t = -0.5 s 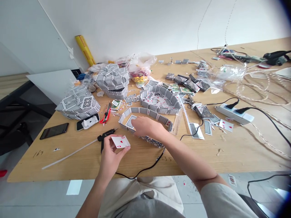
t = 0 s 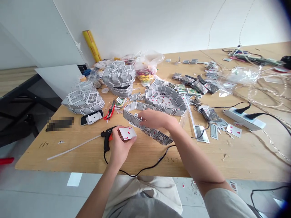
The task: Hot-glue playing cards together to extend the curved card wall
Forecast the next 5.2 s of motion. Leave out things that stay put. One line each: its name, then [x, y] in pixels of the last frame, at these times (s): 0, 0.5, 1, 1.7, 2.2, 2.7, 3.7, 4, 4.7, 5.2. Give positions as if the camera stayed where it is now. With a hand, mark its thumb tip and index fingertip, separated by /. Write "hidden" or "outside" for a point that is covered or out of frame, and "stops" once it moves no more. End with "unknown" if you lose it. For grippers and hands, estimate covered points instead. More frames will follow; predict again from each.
curved ring wall of playing cards: [150, 123] [151, 123] [150, 123] [150, 125] [149, 126] [150, 127] [152, 128] stops
left hand: [136, 136]/[124, 129] [136, 133]/[125, 126] [137, 133]/[124, 126] [132, 134]/[130, 128] [135, 141]/[130, 132] [136, 135]/[137, 135] [137, 138]/[140, 140] [137, 138]/[138, 141] [136, 139]/[140, 133] [140, 140]/[143, 136]
right hand: [142, 123]/[141, 124] [142, 121]/[141, 122] [141, 123]/[141, 123] [141, 128]/[139, 130] [141, 133]/[138, 133] [141, 141]/[142, 141] [145, 141]/[145, 139] [150, 139]/[148, 144] stops

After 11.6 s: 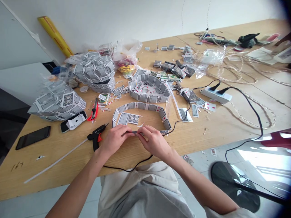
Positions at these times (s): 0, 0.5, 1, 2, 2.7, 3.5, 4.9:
curved ring wall of playing cards: [141, 119] [141, 119] [141, 120] [137, 125] stops
left hand: [133, 134]/[131, 135] [133, 132]/[133, 134] [128, 136]/[127, 137] [128, 134]/[121, 128] [127, 133]/[121, 128] stops
right hand: [138, 134]/[138, 136] [138, 132]/[136, 134] [137, 131]/[137, 133] [121, 127]/[122, 131] [121, 128]/[122, 132] [120, 128]/[122, 131] [120, 128]/[122, 129]

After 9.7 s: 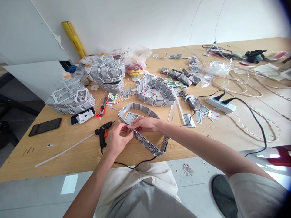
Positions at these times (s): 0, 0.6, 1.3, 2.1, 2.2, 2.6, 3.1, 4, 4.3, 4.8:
right hand: [126, 130]/[131, 130] [127, 126]/[130, 128] [127, 124]/[130, 126] [127, 123]/[131, 126] [127, 123]/[131, 125] [127, 122]/[130, 125] [127, 120]/[130, 124] [127, 123]/[130, 125] [127, 126]/[130, 127] [127, 128]/[131, 128]

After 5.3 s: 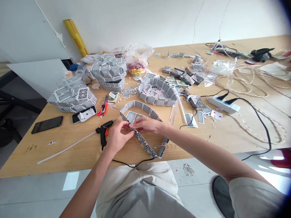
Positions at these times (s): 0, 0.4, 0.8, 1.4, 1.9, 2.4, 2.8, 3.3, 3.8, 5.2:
black and red hot glue gun: [103, 130] [103, 130] [103, 130] [103, 130] [103, 130] [103, 130] [103, 130] [103, 130] [103, 130] [108, 137]
left hand: [133, 131]/[130, 125] [132, 131]/[130, 126] [133, 131]/[131, 127] [133, 131]/[128, 125] [134, 131]/[130, 126] [134, 132]/[129, 125] [134, 132]/[128, 127] [136, 133]/[129, 129] [125, 135]/[118, 130] [111, 138]/[118, 140]
right hand: [128, 128]/[132, 128] [128, 130]/[132, 129] [128, 130]/[132, 130] [128, 123]/[131, 125] [130, 123]/[133, 126] [130, 122]/[131, 125] [130, 126]/[131, 122] [139, 131]/[128, 127] [139, 130]/[129, 127] [146, 132]/[134, 129]

